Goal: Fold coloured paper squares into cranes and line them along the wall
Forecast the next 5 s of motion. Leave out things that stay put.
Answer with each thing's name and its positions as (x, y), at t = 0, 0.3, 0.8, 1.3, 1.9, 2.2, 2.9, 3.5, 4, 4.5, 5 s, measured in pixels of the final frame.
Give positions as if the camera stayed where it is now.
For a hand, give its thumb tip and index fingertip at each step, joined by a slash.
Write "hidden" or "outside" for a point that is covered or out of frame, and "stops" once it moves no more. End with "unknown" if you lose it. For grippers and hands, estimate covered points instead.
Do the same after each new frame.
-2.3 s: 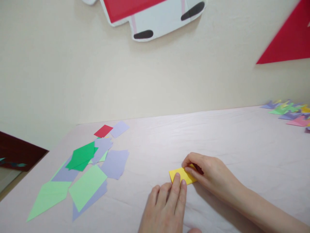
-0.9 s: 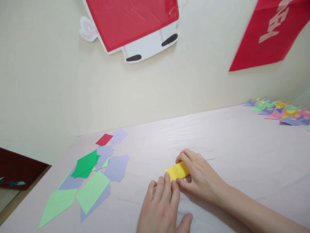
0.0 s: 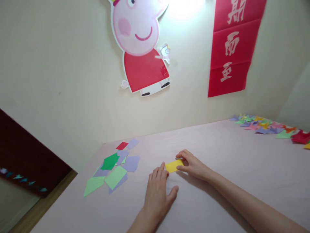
yellow paper square: (174, 166) (174, 168) (168, 145) (164, 146) (163, 152) (167, 150) stops
left hand: (173, 186)/(170, 172) (170, 175)/(168, 162) (167, 151)/(168, 147) (160, 145)/(164, 143) (163, 145)/(164, 147) (165, 149)/(165, 147) (164, 148)/(164, 149) stops
right hand: (180, 167)/(176, 160) (183, 169)/(179, 165) (173, 139)/(176, 145) (169, 146)/(168, 145) (168, 149)/(166, 152) (169, 147)/(167, 148) stops

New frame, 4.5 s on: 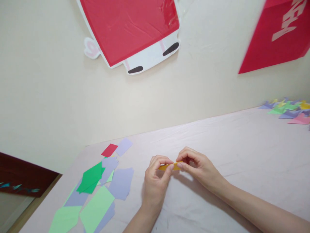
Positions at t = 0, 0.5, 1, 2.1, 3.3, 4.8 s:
yellow paper square: (173, 167) (173, 167) (174, 157) (178, 166) (176, 165) (179, 166)
left hand: (171, 164)/(172, 166) (171, 164)/(172, 166) (176, 163)/(177, 170) (177, 167)/(178, 170) (180, 165)/(179, 168) (180, 165)/(181, 176)
right hand: (177, 162)/(178, 165) (177, 162)/(180, 167) (181, 161)/(185, 168) (178, 163)/(181, 168) (177, 162)/(179, 165) (179, 159)/(180, 164)

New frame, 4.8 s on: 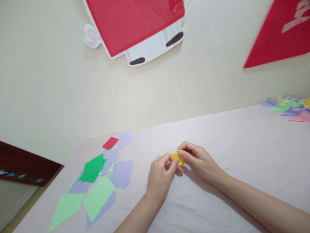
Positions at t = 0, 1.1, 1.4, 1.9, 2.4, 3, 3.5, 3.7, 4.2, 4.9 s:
yellow paper square: (178, 159) (185, 170) (186, 170) (186, 171) (186, 171) (186, 171) (188, 176) stops
left hand: (179, 158)/(180, 168) (179, 182)/(188, 178) (179, 184)/(189, 172) (182, 188)/(191, 176) (183, 189)/(190, 181) (182, 191)/(188, 183) (181, 197)/(193, 177) (182, 197)/(191, 181) (181, 198)/(189, 184) (181, 194)/(184, 192)
right hand: (178, 152)/(179, 157) (185, 160)/(184, 162) (186, 160)/(184, 163) (185, 166)/(184, 164) (192, 167)/(181, 163) (196, 168)/(181, 160) (191, 174)/(189, 179) (189, 173)/(187, 178) (192, 175)/(189, 179) (184, 170)/(189, 172)

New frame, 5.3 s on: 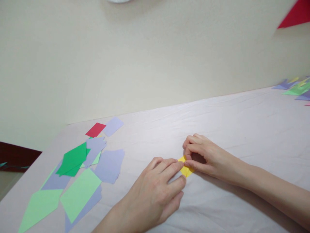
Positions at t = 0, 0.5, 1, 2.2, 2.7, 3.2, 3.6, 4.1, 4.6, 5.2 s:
yellow paper square: (186, 168) (185, 166) (186, 165) (188, 165) (187, 166) (182, 174) stops
left hand: (181, 190)/(184, 188) (182, 191)/(193, 182) (180, 190)/(195, 178) (181, 193)/(194, 180) (185, 203)/(191, 186) (184, 196)/(188, 171) (176, 184)/(182, 178) (179, 184)/(179, 186) (179, 184)/(179, 191) (174, 171)/(177, 180)
right hand: (183, 160)/(191, 163) (183, 160)/(189, 164) (190, 161)/(188, 158) (199, 156)/(188, 150) (195, 167)/(186, 154) (194, 167)/(188, 168) (187, 179)/(186, 181) (189, 178)/(187, 184) (190, 176)/(191, 186) (198, 187)/(187, 188)

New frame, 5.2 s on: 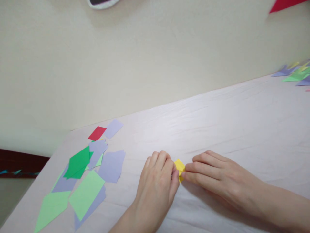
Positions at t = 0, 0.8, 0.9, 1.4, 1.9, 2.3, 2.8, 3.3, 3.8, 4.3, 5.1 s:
yellow paper square: (180, 170) (178, 169) (178, 169) (177, 169) (179, 171) (178, 173) (179, 177) (180, 178) (186, 178) (193, 179) (186, 178)
left hand: (172, 168)/(176, 176) (169, 169)/(174, 173) (169, 169)/(174, 173) (169, 170)/(175, 172) (167, 173)/(175, 170) (174, 176)/(175, 172) (168, 178)/(175, 168) (179, 182)/(184, 173) (196, 189)/(187, 170) (177, 181)/(195, 172) (185, 206)/(191, 190)
right hand: (194, 181)/(185, 183) (191, 179)/(183, 184) (192, 179)/(184, 184) (191, 183)/(181, 183) (196, 180)/(187, 184) (194, 185)/(185, 191) (201, 180)/(189, 189) (205, 178)/(194, 188) (192, 184)/(191, 181) (201, 171)/(193, 175) (190, 175)/(196, 181)

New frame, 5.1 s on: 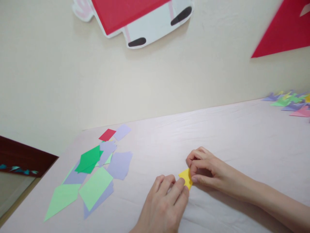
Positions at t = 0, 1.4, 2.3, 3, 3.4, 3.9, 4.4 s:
left hand: (184, 200)/(190, 189) (188, 199)/(193, 187) (182, 199)/(194, 189) (183, 205)/(192, 200) (181, 192)/(197, 181) (180, 192)/(189, 177) (184, 188)/(189, 179)
right hand: (190, 175)/(195, 182) (189, 172)/(192, 177) (196, 178)/(190, 171) (200, 172)/(189, 169) (196, 174)/(190, 168) (196, 184)/(192, 183) (192, 182)/(188, 182)

